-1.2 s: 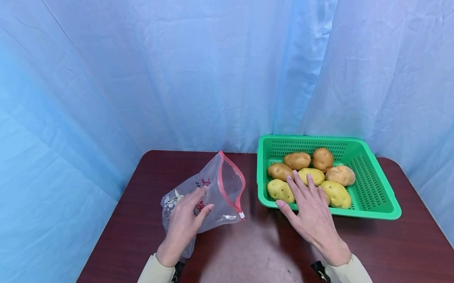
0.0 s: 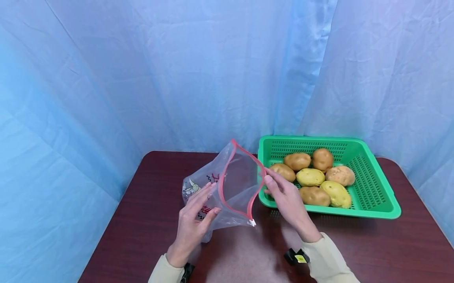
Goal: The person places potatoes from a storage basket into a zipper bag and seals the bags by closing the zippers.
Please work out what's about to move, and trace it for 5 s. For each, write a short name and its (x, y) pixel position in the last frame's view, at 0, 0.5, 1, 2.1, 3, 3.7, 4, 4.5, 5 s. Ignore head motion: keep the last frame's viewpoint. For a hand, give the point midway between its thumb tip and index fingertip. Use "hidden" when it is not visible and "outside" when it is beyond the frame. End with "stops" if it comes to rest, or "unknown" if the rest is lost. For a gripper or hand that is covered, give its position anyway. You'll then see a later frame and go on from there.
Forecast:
clear zipper bag with red seal: (223, 191) (226, 194) (225, 197) (229, 200) stops
yellow potato with dark spots: (281, 190) (281, 190) (281, 190) (281, 190) (281, 190) (281, 190) (281, 191) (281, 187) (286, 177)
left hand: (222, 197) (226, 195) (242, 181) (226, 191) stops
right hand: (268, 172) (261, 177) (259, 179) (265, 187) (285, 177) (279, 183) (277, 187) (280, 183) (289, 170)

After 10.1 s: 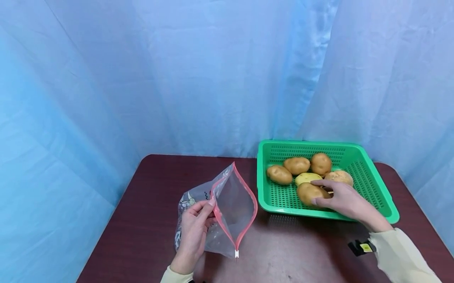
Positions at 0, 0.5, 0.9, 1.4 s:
large brown potato: (313, 195) (318, 190) (322, 190) (316, 190)
right hand: (313, 190) (321, 186) (328, 188) (328, 190)

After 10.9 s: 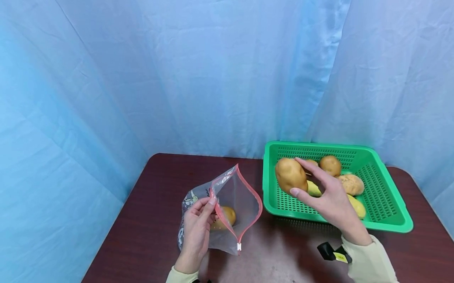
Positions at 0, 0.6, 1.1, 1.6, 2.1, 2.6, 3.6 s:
clear zipper bag with red seal: (219, 214) (219, 214) (219, 214) (216, 208) (217, 199) (222, 197) (229, 196)
large brown potato: (223, 218) (223, 218) (223, 218) (223, 218) (222, 211) (218, 211) (230, 207)
oblong brown potato: (292, 177) (279, 186) (253, 195) (237, 191) (230, 179) (223, 189) (222, 185)
left hand: (219, 198) (220, 198) (222, 197) (221, 189) (217, 177) (208, 174) (220, 180)
right hand: (296, 175) (286, 184) (257, 193) (239, 189) (234, 178) (256, 172) (259, 174)

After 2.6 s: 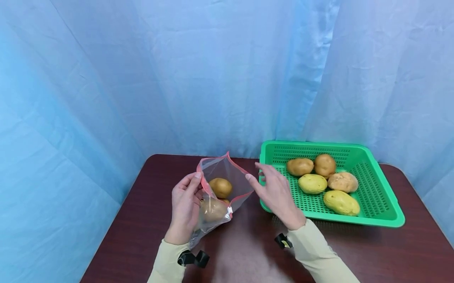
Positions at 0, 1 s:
large brown potato: (216, 210) (228, 206)
left hand: (205, 173) (217, 179)

